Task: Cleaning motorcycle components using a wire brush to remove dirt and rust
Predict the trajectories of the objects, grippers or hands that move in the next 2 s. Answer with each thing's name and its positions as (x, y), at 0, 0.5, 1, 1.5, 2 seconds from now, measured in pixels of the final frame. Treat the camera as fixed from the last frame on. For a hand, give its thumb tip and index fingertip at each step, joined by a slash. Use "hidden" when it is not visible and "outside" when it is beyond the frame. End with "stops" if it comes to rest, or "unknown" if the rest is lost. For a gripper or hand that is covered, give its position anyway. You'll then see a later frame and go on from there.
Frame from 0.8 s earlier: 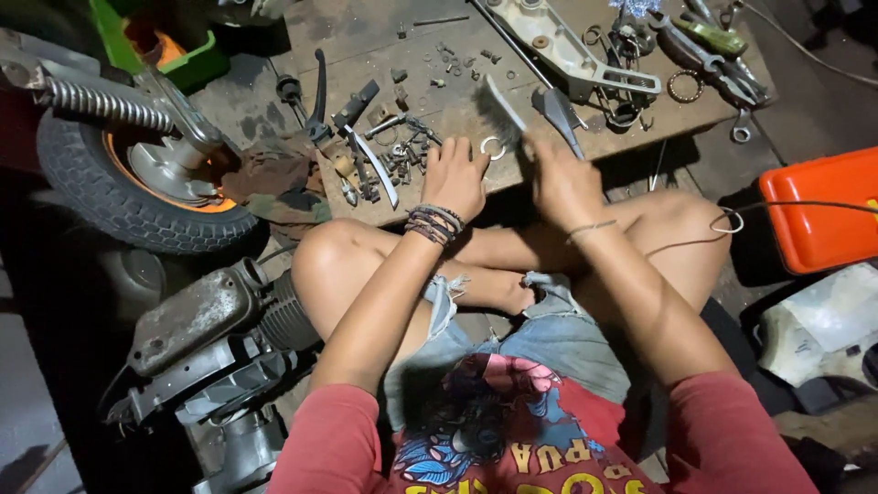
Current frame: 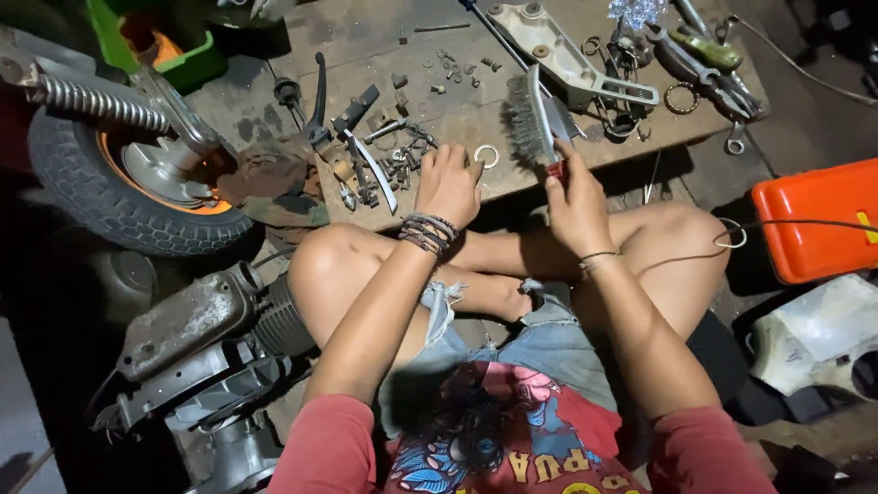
wire brush with grey and red handle: (536, 121) (487, 121) (498, 96) (502, 103) (484, 115)
right hand: (551, 183)/(556, 143) (514, 179)/(509, 147) (521, 155)/(511, 121) (528, 174)/(518, 130) (518, 186)/(504, 146)

